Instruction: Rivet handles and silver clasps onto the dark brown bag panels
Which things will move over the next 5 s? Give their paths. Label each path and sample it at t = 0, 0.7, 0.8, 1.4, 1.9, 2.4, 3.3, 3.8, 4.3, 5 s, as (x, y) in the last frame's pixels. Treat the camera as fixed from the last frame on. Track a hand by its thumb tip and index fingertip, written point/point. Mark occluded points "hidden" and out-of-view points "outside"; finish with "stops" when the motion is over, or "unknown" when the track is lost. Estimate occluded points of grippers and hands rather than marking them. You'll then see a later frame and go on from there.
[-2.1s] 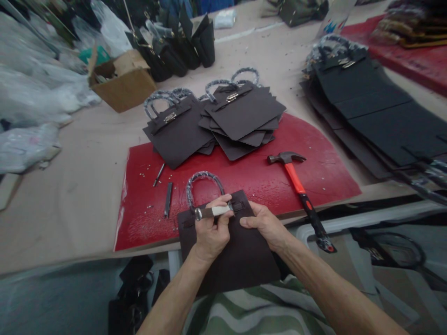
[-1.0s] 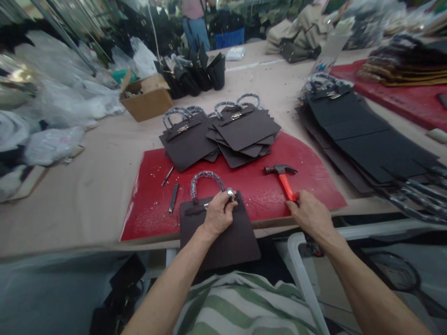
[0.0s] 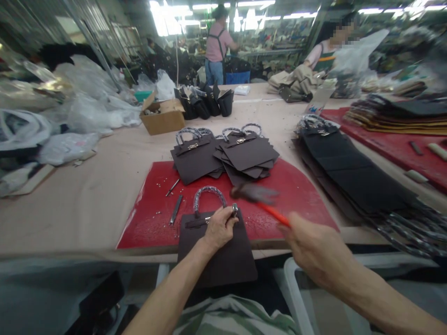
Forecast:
red and black claw hammer: (292, 226) (268, 210) (270, 216) stops
two-pronged steel punch: (233, 213) (236, 211) (236, 211) (144, 190) (116, 208) (114, 213) stops
left hand: (233, 218)/(237, 216) (235, 218)/(235, 216) (235, 217)/(236, 216) (151, 196)/(150, 201) (117, 211)/(113, 216) (172, 212)/(166, 215) (191, 218)/(187, 223) (190, 218)/(190, 214) (195, 224)/(195, 218) (165, 210)/(160, 212)
right hand: (291, 221)/(298, 234) (247, 214)/(251, 204) (239, 219)/(241, 208) (229, 225)/(230, 209) (228, 225)/(229, 209) (227, 228)/(229, 209) (230, 212)/(233, 218) (227, 212)/(228, 214) (232, 212)/(232, 213) (221, 218)/(226, 203)

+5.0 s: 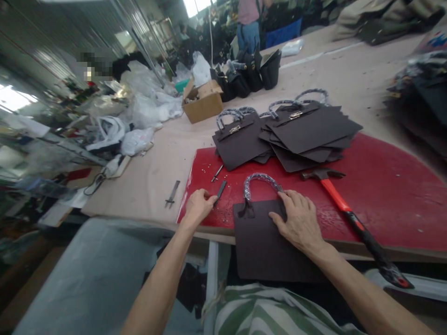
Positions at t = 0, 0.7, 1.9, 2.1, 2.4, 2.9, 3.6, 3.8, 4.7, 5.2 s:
dark brown bag panel with wrapped handle: (271, 237) (269, 236) (269, 248) (267, 250) (266, 247) (268, 247) (268, 246) (269, 247) (280, 252) (280, 252)
red and black claw hammer: (348, 213) (348, 213) (348, 213) (348, 213) (348, 213) (348, 213) (348, 213) (348, 213) (350, 221) (369, 221)
dark flat slot punch: (219, 194) (218, 188) (249, 217) (250, 216) (250, 218) (257, 219) (258, 219) (262, 219) (268, 222) (268, 224)
left hand: (214, 196)/(209, 197) (220, 193)/(216, 196) (256, 220)/(251, 217) (256, 218)/(252, 216) (256, 221)/(252, 216) (260, 224)/(259, 219) (260, 223)/(259, 219) (262, 223)/(262, 220) (265, 225)/(268, 221) (266, 226)/(271, 221)
right hand: (274, 210)/(280, 193) (272, 214)/(280, 193) (271, 236)/(273, 215) (271, 238)/(272, 216) (270, 238)/(272, 214) (270, 239)/(273, 214) (270, 239)/(273, 213) (270, 239)/(273, 213) (347, 226)/(355, 223) (358, 213)/(364, 231)

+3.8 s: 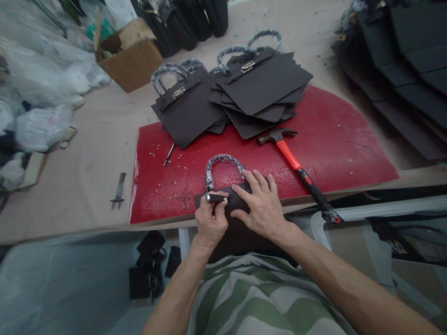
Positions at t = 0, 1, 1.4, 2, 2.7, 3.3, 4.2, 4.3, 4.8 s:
dark brown bag panel with wrapped handle: (233, 220) (243, 222) (243, 222) (243, 222) (243, 222) (234, 219) stops
red and black claw hammer: (300, 170) (302, 176) (317, 176) (308, 183) (299, 189) stops
right hand: (233, 212)/(233, 186) (299, 181)/(305, 177) (307, 171)/(312, 188) unknown

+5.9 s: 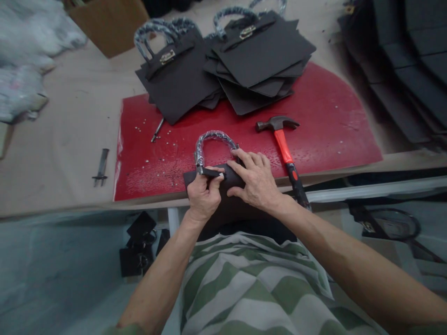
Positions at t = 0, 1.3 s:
dark brown bag panel with wrapped handle: (223, 198) (232, 204)
red and black claw hammer: (290, 165) (308, 176)
dark flat slot punch: (211, 172) (223, 173)
right hand: (227, 191)/(228, 162) (290, 165)/(295, 168)

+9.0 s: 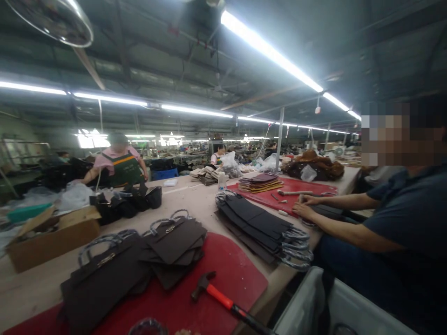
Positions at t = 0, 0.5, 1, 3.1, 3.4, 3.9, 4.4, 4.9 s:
dark brown bag panel with wrapped handle: (150, 330) outside outside outside outside outside outside outside

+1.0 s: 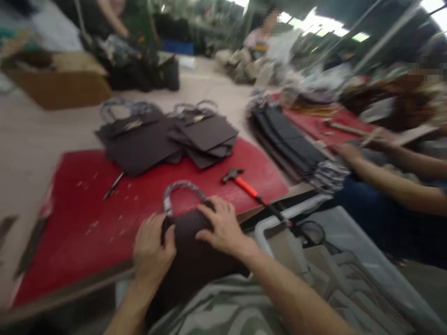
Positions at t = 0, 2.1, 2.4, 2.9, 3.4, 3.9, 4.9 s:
red and black claw hammer: (258, 199) (258, 199) (258, 199) (258, 199) (258, 199) (258, 199) (265, 226)
thin silver hole punch: (114, 185) hidden (112, 210) (174, 218) (179, 219) (182, 218) (189, 223)
right hand: (195, 238)/(198, 209) (193, 224)/(196, 205) (192, 233)/(195, 207) (192, 234)/(195, 208) (193, 234)/(195, 208) (194, 234)/(195, 208) (245, 212)/(252, 213)

